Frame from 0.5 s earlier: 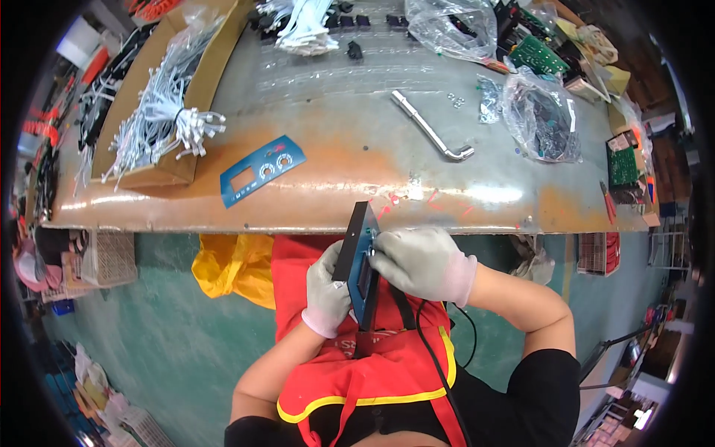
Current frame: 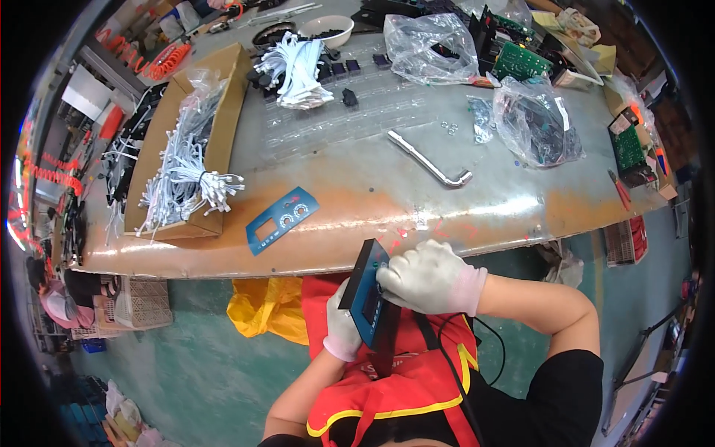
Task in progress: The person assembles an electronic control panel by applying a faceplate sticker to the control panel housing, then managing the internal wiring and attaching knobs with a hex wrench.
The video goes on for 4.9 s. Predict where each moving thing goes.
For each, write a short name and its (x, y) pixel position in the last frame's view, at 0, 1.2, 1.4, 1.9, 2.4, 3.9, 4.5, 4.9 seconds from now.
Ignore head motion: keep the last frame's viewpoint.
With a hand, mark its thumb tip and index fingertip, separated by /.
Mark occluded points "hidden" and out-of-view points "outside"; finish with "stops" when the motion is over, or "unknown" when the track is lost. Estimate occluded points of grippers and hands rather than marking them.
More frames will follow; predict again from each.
black control panel with blue faceplate: (369, 295) (368, 297) (369, 295) (376, 298) (365, 297) (400, 362) (393, 326) (356, 306)
L-shaped chrome socket wrench: (427, 162) (427, 162) (427, 162) (427, 162) (427, 162) (449, 349) (448, 315) (427, 301)
left hand: (376, 294)/(375, 274) (368, 297)/(367, 279) (368, 297)/(368, 277) (380, 303)/(376, 282) (378, 305)/(374, 281) (393, 355)/(387, 343) (380, 320)/(375, 304) (356, 301)/(351, 284)
right hand: (389, 290)/(403, 282) (384, 297)/(398, 301) (388, 294)/(401, 283) (393, 291)/(405, 282) (385, 293)/(397, 284) (475, 329)/(470, 357) (478, 298)/(464, 330) (465, 308)/(462, 292)

